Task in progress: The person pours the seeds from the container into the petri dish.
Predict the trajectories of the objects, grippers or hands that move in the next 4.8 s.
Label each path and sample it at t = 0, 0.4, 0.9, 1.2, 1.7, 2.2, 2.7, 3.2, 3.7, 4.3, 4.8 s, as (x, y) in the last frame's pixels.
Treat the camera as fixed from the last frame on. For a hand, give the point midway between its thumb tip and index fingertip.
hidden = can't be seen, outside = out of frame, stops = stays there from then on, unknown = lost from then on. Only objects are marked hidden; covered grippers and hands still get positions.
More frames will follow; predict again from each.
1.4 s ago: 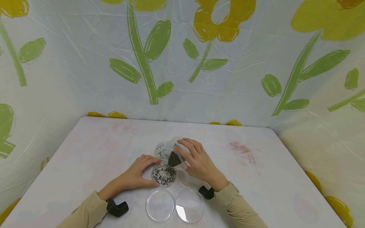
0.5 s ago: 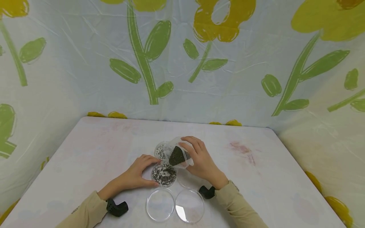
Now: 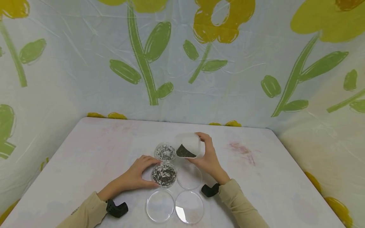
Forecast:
clear plastic seed container: (189, 147) (197, 142) stops
clear petri dish lid: (189, 177) (189, 177) (189, 177) (189, 177) (189, 177) (189, 177) (189, 177) (190, 175) (190, 174) (186, 169) (172, 167)
right hand: (197, 146) (205, 141) (207, 142) (208, 142) (212, 151) (211, 169) (199, 175) (198, 175) (197, 172) (190, 166) (177, 165)

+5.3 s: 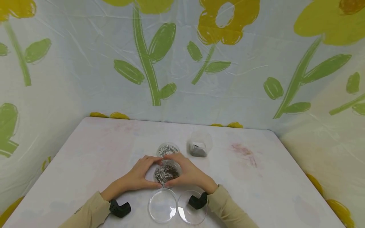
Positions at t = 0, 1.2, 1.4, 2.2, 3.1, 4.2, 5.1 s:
clear plastic seed container: (200, 145) (200, 145) (200, 145) (200, 145) (200, 144) (198, 145) (184, 168)
left hand: (168, 172) (166, 172) (167, 172) (155, 192) (166, 206) stops
right hand: (170, 170) (164, 175) (165, 175) (205, 137) (210, 143) (207, 144) (193, 166)

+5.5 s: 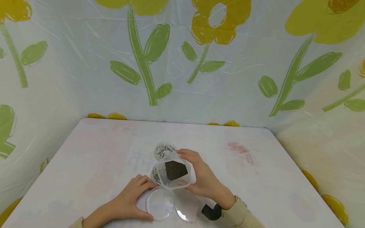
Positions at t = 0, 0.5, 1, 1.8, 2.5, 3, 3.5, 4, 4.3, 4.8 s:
clear plastic seed container: (176, 172) (174, 174) (171, 176) (170, 178) (169, 179) (169, 179) (169, 178) (170, 176) stops
right hand: (185, 168) (184, 171) (181, 174) (182, 176) (182, 178) (182, 178) (184, 177) (185, 175) (185, 175) (182, 173)

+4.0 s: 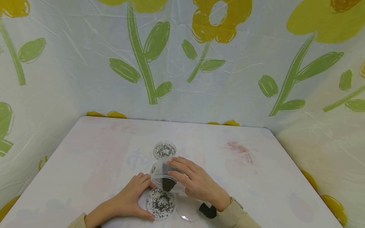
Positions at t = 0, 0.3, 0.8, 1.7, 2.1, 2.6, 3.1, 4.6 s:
clear plastic seed container: (169, 175) (169, 175) (171, 175) (187, 158) (193, 153) (197, 152) stops
right hand: (184, 174) (184, 174) (181, 172) (195, 158) (202, 154) (206, 151) (211, 154) (200, 201)

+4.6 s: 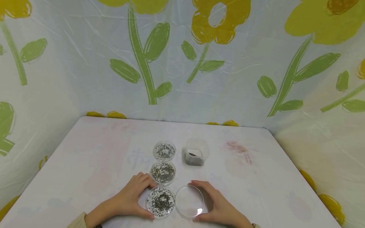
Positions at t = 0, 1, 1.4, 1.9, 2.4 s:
clear petri dish lid: (189, 201) (189, 199) (182, 197) (170, 196) (162, 199)
right hand: (199, 200) (198, 195) (189, 193) (175, 194) (163, 200)

